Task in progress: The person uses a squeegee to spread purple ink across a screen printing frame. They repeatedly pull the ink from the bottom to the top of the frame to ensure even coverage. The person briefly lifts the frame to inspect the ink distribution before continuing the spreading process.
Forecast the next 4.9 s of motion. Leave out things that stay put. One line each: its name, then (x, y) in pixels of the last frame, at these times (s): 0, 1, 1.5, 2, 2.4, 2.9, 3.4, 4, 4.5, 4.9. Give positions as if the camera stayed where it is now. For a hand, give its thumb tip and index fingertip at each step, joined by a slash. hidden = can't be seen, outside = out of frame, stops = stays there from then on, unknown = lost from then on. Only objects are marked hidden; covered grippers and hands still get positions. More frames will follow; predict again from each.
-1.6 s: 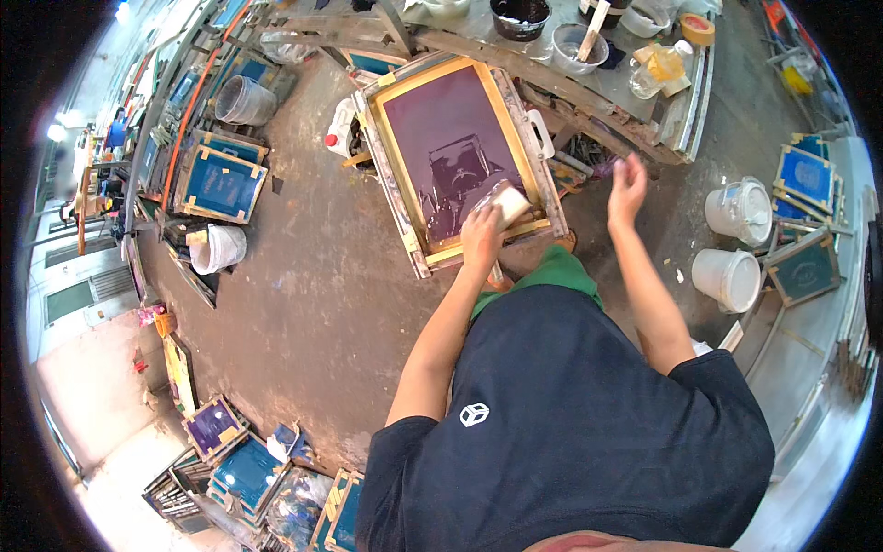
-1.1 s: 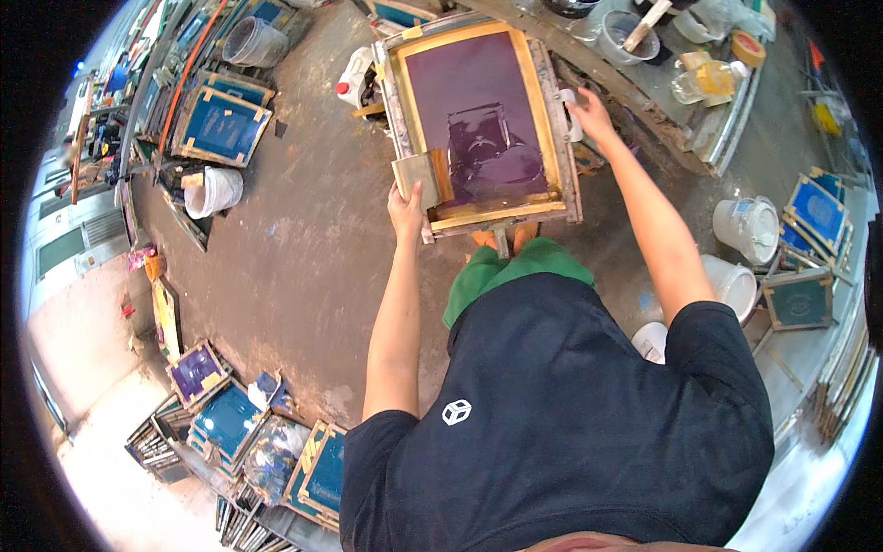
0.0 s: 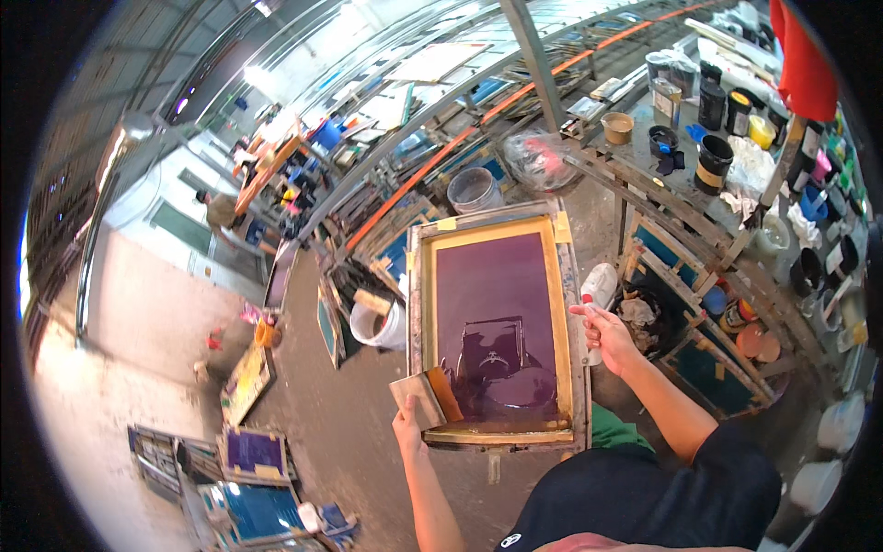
wooden screen printing frame with purple mesh: (494, 328) (494, 90) (573, 43) (615, 26) (622, 16) (642, 8) outside outside outside outside
wooden squeegee with orange blade: (425, 399) (435, 134) (524, 63) (572, 38) (584, 27) (607, 13) (610, 5) outside outside outside
left hand: (404, 394)/(414, 396) (425, 127)/(431, 135) (518, 54)/(524, 62) (568, 29)/(573, 37) (580, 20)/(582, 28) (602, 6)/(603, 13) outside/(610, 5) outside outside outside
right hand: (586, 306)/(571, 308) (553, 88)/(549, 90) (625, 59)/(623, 62) (659, 45)/(649, 49) (659, 26)/(653, 30) (667, 14)/(664, 15) outside outside outside outside

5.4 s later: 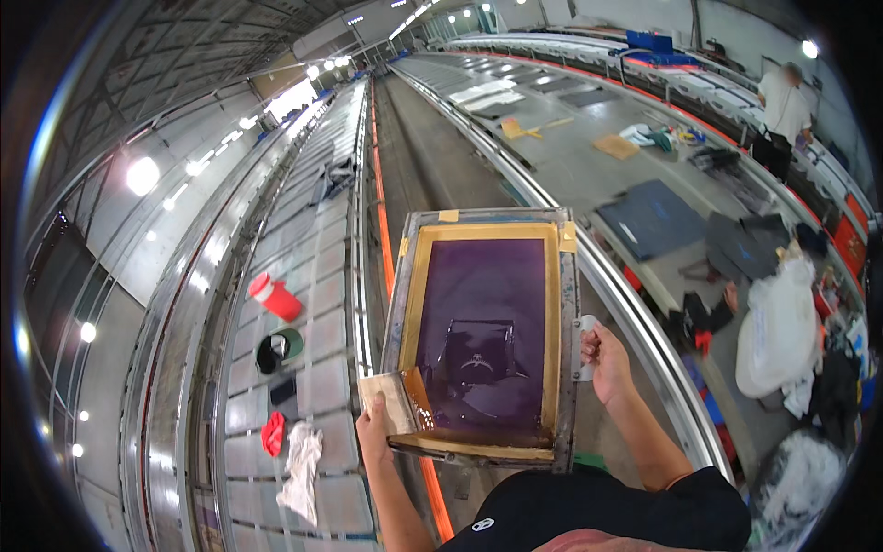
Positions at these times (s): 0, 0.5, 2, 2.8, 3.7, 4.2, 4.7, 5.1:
wooden screen printing frame with purple mesh: (483, 335) (417, 251) (384, 130) (389, 110) (404, 92) (434, 80) (454, 98) (454, 100)
wooden squeegee with orange blade: (395, 403) (367, 325) (359, 157) (366, 135) (379, 108) (417, 90) (438, 104) (436, 96)
left hand: (374, 399)/(384, 399) (348, 317)/(359, 325) (353, 152)/(357, 161) (361, 130)/(363, 137) (375, 104)/(377, 109) (414, 86)/(417, 90) (437, 99)/(440, 104) (434, 94)/(436, 97)
right hand: (594, 325)/(589, 333) (484, 214)/(484, 223) (418, 112)/(418, 115) (413, 98)/(411, 100) (419, 85)/(417, 88) (447, 77)/(447, 79) (465, 98)/(469, 98) (462, 99)/(467, 99)

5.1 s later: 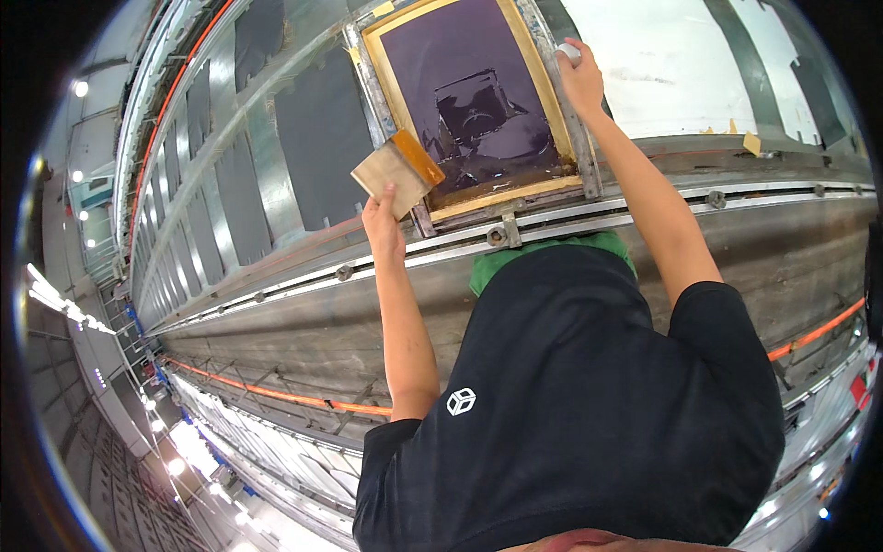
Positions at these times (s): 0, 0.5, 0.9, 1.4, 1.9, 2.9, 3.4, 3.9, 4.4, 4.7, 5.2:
wooden screen printing frame with purple mesh: (469, 99) (475, 99) (476, 95) (479, 92) (484, 87) (476, 94) (476, 97) (477, 93) (472, 95) (468, 94) (476, 104)
wooden squeegee with orange blade: (397, 174) (450, 166) (445, 174) (512, 159) (542, 154) (506, 177) (476, 159) (412, 172) (511, 164) (469, 183) (489, 161)
left hand: (389, 182)/(393, 181) (446, 173)/(434, 178) (452, 192)/(439, 178) (493, 172)/(508, 152) (525, 148)/(546, 152) (485, 194)/(504, 172) (478, 173)/(466, 170) (426, 184)/(415, 185) (496, 183)/(506, 156) (455, 200)/(457, 176) (478, 166)/(483, 152)
right hand: (556, 53)/(565, 42) (547, 60)/(557, 47) (542, 63)/(552, 49) (540, 65)/(551, 49) (540, 65)/(552, 49) (540, 64)/(550, 46) (543, 65)/(553, 48) (541, 60)/(551, 42) (545, 56)/(549, 41) (544, 55)/(550, 40) (556, 62)/(570, 38)

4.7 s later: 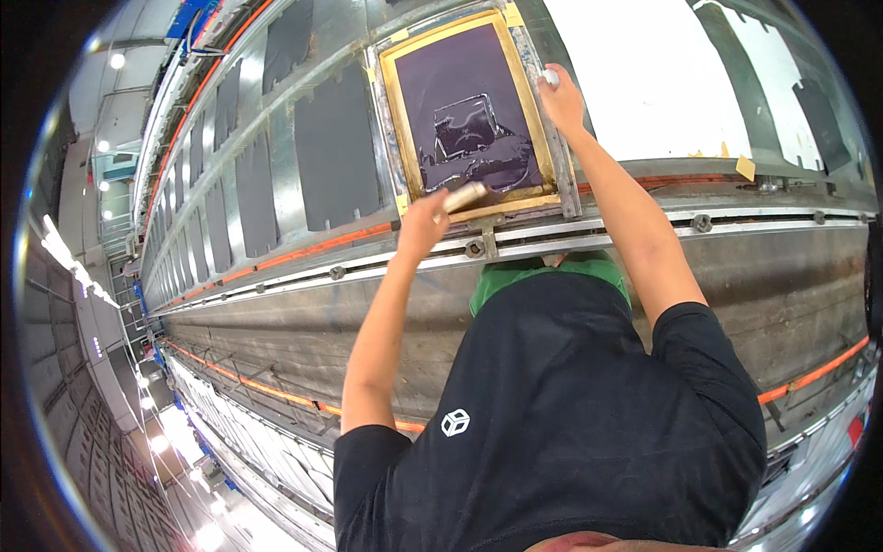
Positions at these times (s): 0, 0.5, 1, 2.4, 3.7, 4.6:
wooden squeegee with orange blade: (461, 199) (483, 180) (486, 154) (490, 193) (469, 144) (511, 203)
left hand: (447, 213)/(451, 191) (470, 183)/(478, 171) (469, 164)/(480, 149) (467, 207)/(477, 189) (468, 158)/(507, 150) (491, 221)/(504, 198)
right hand: (542, 81)/(549, 66) (551, 87)/(566, 64) (509, 167)/(494, 143) (521, 207)/(501, 182) (502, 155)/(487, 171) (556, 75)/(557, 71)

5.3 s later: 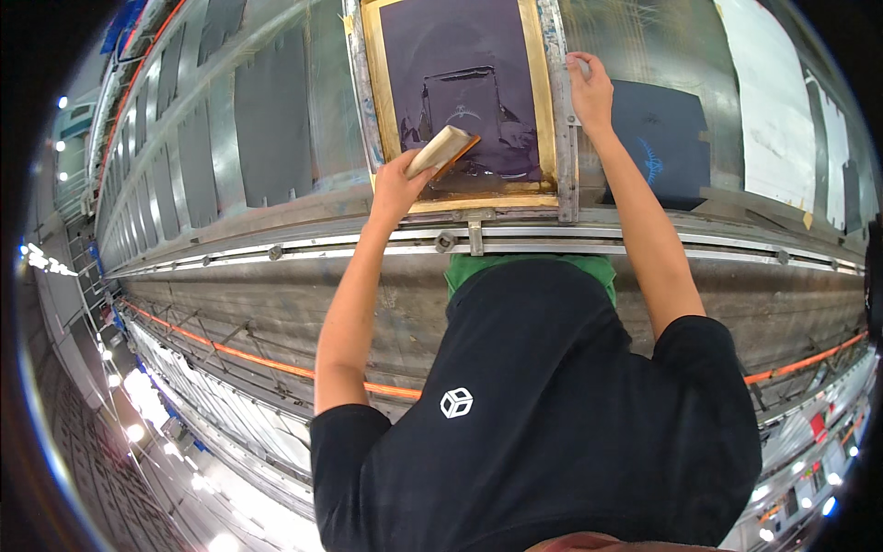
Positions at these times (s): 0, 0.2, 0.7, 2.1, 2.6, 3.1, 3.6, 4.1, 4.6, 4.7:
wooden screen printing frame with purple mesh: (459, 88) (448, 95) (450, 100) (450, 100) (456, 88) (429, 93) (298, 132) (302, 142) (295, 137) (295, 137)
wooden squeegee with orange blade: (443, 152) (453, 175) (444, 76) (461, 120) (449, 88) (432, 189) (296, 204) (291, 175) (289, 186) (288, 189)
left hand: (436, 172)/(428, 157) (438, 182)/(439, 162) (428, 92)/(428, 77) (437, 131)/(444, 117) (432, 108)/(437, 89) (404, 210)/(416, 184) (287, 223)/(287, 201) (276, 188)/(279, 173) (277, 192)/(283, 181) (275, 195)/(280, 183)
right hand: (570, 58)/(573, 55) (558, 61)/(563, 58) (478, 70)/(484, 37) (490, 134)/(483, 111) (559, 71)/(568, 62) (553, 50)/(552, 46) (366, 90)/(371, 85) (341, 107)/(352, 88) (307, 195)/(296, 177) (305, 196)/(293, 178)

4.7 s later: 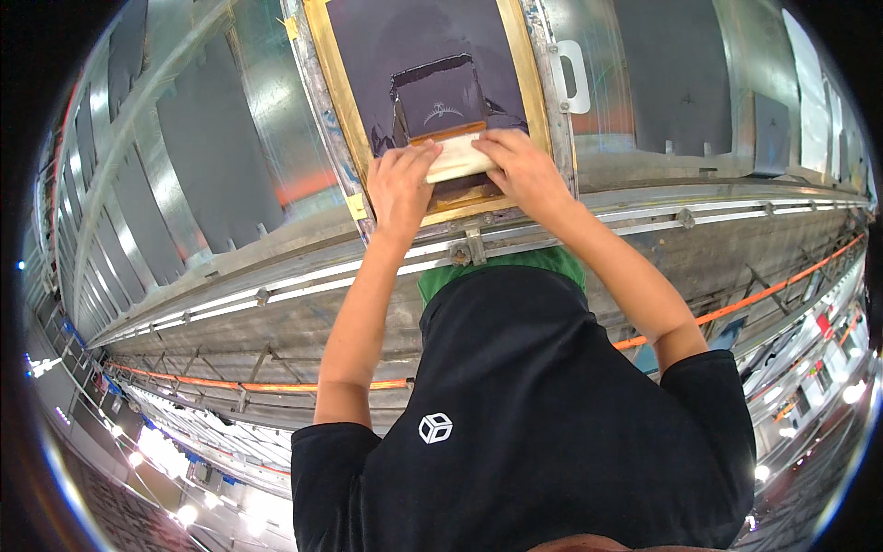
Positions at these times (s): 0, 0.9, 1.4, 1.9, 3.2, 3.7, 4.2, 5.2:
wooden screen printing frame with purple mesh: (428, 80) (428, 80) (428, 80) (428, 80) (436, 75) (348, 105) (240, 163) (237, 167)
wooden squeegee with orange blade: (454, 153) (419, 86) (436, 170) (422, 190) (426, 101) (382, 202) (269, 236) (263, 221)
left hand: (416, 164)/(435, 144) (394, 98)/(403, 73) (406, 189)/(422, 163) (397, 206)/(408, 180) (408, 126)/(413, 100) (357, 229)/(367, 198) (260, 257)/(258, 235) (249, 227)/(250, 215)
right hand: (491, 163)/(476, 136) (454, 88)/(449, 84) (547, 168)/(551, 142) (632, 180)/(633, 185) (550, 32)/(549, 24) (480, 21)/(478, 19) (315, 95)/(321, 87) (286, 224)/(266, 207)

